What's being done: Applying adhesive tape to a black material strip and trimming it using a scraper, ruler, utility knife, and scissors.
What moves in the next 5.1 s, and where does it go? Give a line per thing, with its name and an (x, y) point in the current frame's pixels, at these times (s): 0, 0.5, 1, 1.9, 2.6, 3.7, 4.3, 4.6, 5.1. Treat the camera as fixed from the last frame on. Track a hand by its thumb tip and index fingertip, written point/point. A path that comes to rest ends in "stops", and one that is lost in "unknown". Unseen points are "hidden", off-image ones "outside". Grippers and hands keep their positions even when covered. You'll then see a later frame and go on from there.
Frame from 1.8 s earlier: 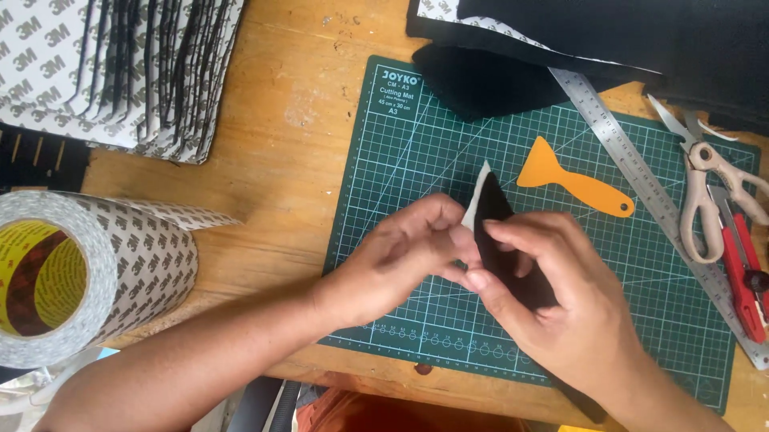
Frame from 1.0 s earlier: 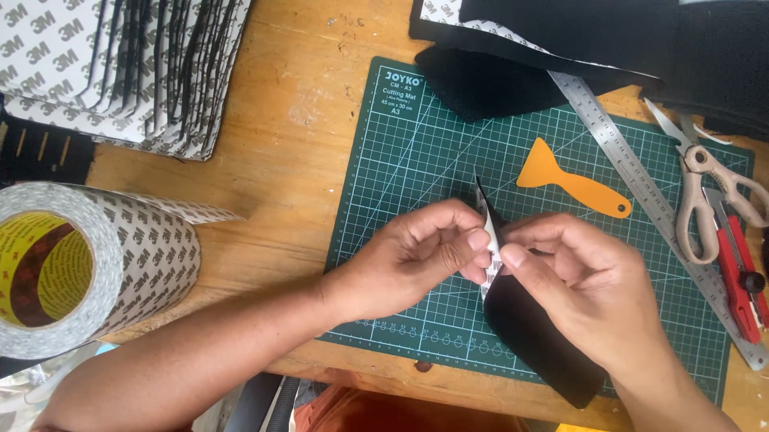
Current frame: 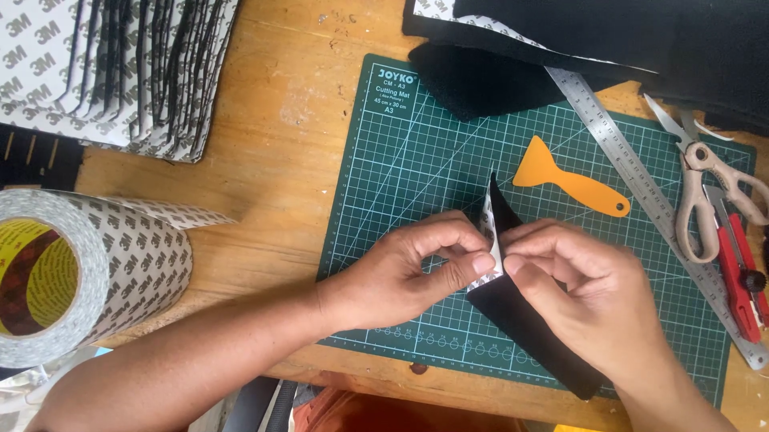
black strip with white adhesive backing: (517, 306) (520, 303) (527, 291) (549, 268) (552, 259) (558, 253) (553, 245) (550, 243) (530, 251)
left hand: (486, 264)/(487, 273) (486, 266)/(487, 275) (482, 259)/(486, 268) (483, 265)/(485, 272) (474, 251)/(486, 264) (469, 252)/(481, 255) (446, 228)/(456, 237) (462, 228)/(442, 240) (406, 221)/(381, 236)
right hand: (504, 269)/(499, 264) (503, 268)/(502, 271) (508, 265)/(501, 271) (508, 261)/(503, 265) (513, 255)/(520, 231) (503, 255)/(506, 248) (474, 276)/(466, 246) (463, 298)/(459, 275) (457, 279)/(446, 248)

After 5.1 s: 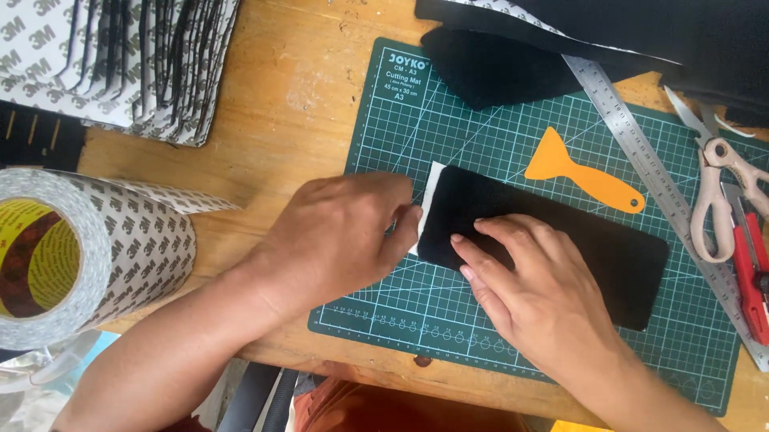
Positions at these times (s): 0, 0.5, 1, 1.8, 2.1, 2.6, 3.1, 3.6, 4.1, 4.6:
black strip with white adhesive backing: (543, 246) (546, 253) (546, 257) (545, 260) (544, 255) (546, 256) (539, 261) stops
left hand: (416, 212)/(390, 227) (408, 255)/(410, 265) (381, 276)/(414, 261) (418, 247)/(446, 241) (413, 272)/(424, 259) (445, 256)/(455, 226) (430, 255)/(457, 198) (433, 263)/(465, 184) (412, 223)/(465, 211) (389, 230)/(446, 226)
right hand: (466, 272)/(456, 240) (480, 279)/(449, 242) (499, 294)/(447, 253) (499, 281)/(488, 253) (510, 273)/(521, 221) (492, 284)/(505, 231) (493, 288)/(503, 233) (495, 287)/(504, 234) (496, 287)/(504, 235) (483, 306)/(500, 230)

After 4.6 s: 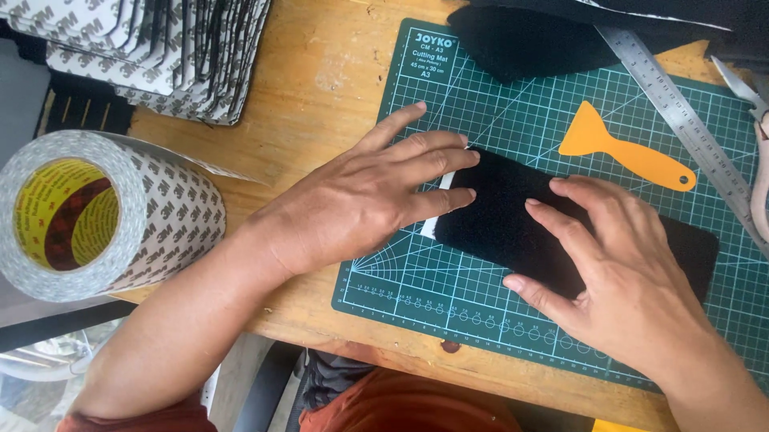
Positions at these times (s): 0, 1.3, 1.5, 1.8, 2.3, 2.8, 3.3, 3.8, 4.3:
black strip with white adhesive backing: (573, 232) (566, 229) (563, 229) (564, 226) (555, 219) (546, 226) (534, 240) (499, 227) (458, 253)
left hand: (414, 204)/(474, 196) (453, 244)/(462, 218) (463, 236)/(469, 221) (464, 211)/(460, 212) (454, 214)/(444, 201) (447, 232)/(468, 137) (417, 207)/(431, 209) (405, 153)/(399, 157) (463, 267)/(481, 202)
right hand: (514, 289)/(531, 206) (528, 271)/(532, 256) (534, 271)/(535, 260) (540, 271)/(554, 254) (572, 249)/(583, 240) (563, 275)/(573, 261) (582, 246)/(594, 203) (553, 288)/(554, 233) (489, 378)/(462, 332)

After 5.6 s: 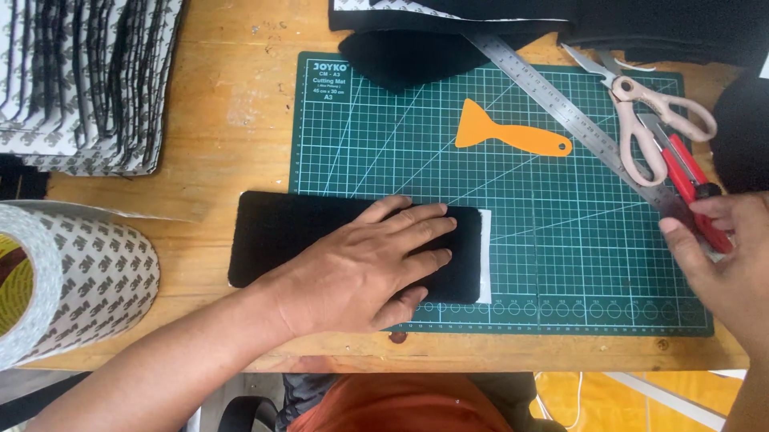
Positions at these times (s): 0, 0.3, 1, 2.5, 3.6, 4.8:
black strip with white adhesive backing: (358, 246) (367, 254) (368, 257) (373, 257) (383, 260) (384, 253)
steel ruler: (589, 136) (590, 135) (584, 139) (587, 156) (646, 217) hidden
left hand: (425, 295)/(449, 258) (436, 309)/(456, 265) (438, 308)/(458, 261) (436, 269)/(445, 212) (461, 307)/(462, 251) (464, 287)/(463, 247)
right hand: (671, 227)/(702, 210) (671, 234)/(696, 209) (669, 250)/(694, 245) (656, 311)/(669, 262) (721, 400)/(707, 374) unknown

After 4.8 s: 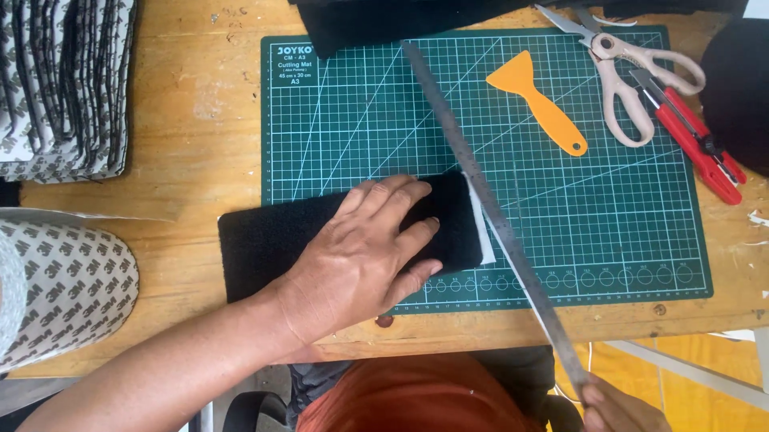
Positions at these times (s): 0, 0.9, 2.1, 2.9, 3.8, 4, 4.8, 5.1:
steel ruler: hidden (452, 234) (461, 233) (459, 234) (469, 237) stops
red utility knife: (692, 139) (692, 139) (692, 139) (692, 139) (692, 139) (674, 121) (672, 134) (717, 146)
left hand: (439, 266)/(435, 225) (454, 262)/(448, 197) (467, 272)/(470, 194) stops

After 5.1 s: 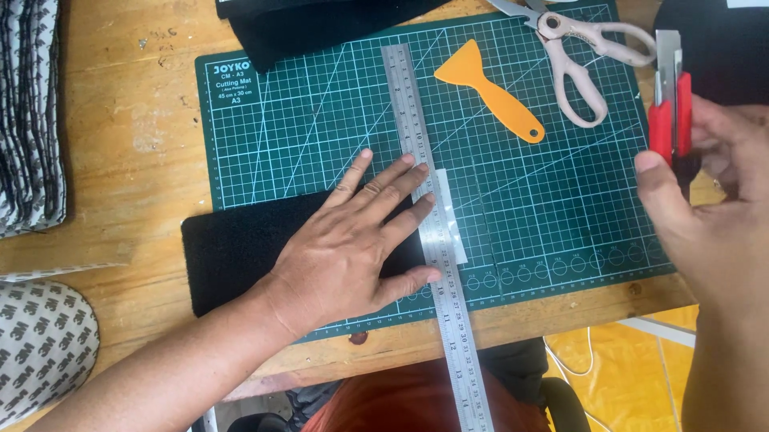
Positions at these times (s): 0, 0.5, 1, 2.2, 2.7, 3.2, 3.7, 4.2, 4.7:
steel ruler: (436, 240) (436, 241) (436, 245) (435, 244) (434, 245) (437, 247) (439, 252) stops
red utility knife: (670, 120) (579, 243) (492, 258) (456, 238) (450, 238) (453, 248) (465, 290) (474, 332) (487, 353)
right hand: (641, 157)/(676, 104) (559, 296)/(583, 216) (490, 314)/(511, 239) (461, 292)/(469, 225) (452, 284)/(460, 222) (455, 297)/(462, 235) (465, 348)/(476, 282) (472, 385)/(483, 324) (489, 409)/(502, 342)

